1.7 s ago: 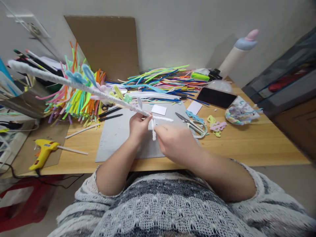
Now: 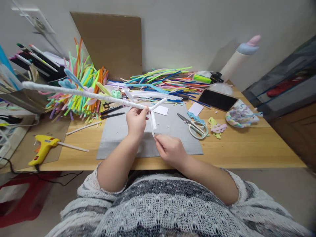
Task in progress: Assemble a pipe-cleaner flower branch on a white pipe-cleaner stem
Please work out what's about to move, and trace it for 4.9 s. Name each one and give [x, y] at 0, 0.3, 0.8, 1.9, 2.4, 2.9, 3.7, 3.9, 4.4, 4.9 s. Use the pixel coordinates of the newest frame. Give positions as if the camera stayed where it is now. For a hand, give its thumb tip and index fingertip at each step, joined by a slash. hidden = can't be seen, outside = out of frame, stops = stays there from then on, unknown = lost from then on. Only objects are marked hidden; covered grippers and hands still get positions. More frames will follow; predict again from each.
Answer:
white pipe-cleaner branch with pastel flowers: [96, 96] [101, 101] [96, 95] [99, 85] [110, 92] [130, 100] [96, 102] [95, 106] [97, 97] [98, 92]
thin white wrapping pipe cleaner: [152, 125] [156, 122] [157, 126] [164, 123] [166, 120] [166, 121] [153, 125] [155, 126] [158, 125] [160, 125]
left hand: [148, 107]/[147, 108] [147, 105]/[146, 107] [149, 105]/[148, 105] [148, 116]/[148, 114] [149, 123]/[149, 123] [161, 127]/[158, 127] [152, 107]/[151, 106] [148, 108]/[147, 106] [148, 111]/[148, 109] [147, 115]/[148, 113]
right hand: [157, 142]/[153, 141] [165, 137]/[161, 135] [165, 141]/[159, 139] [179, 131]/[172, 127] [181, 119]/[177, 118] [175, 118]/[168, 115] [157, 144]/[151, 139] [161, 143]/[154, 139] [168, 139]/[162, 137] [174, 134]/[168, 134]

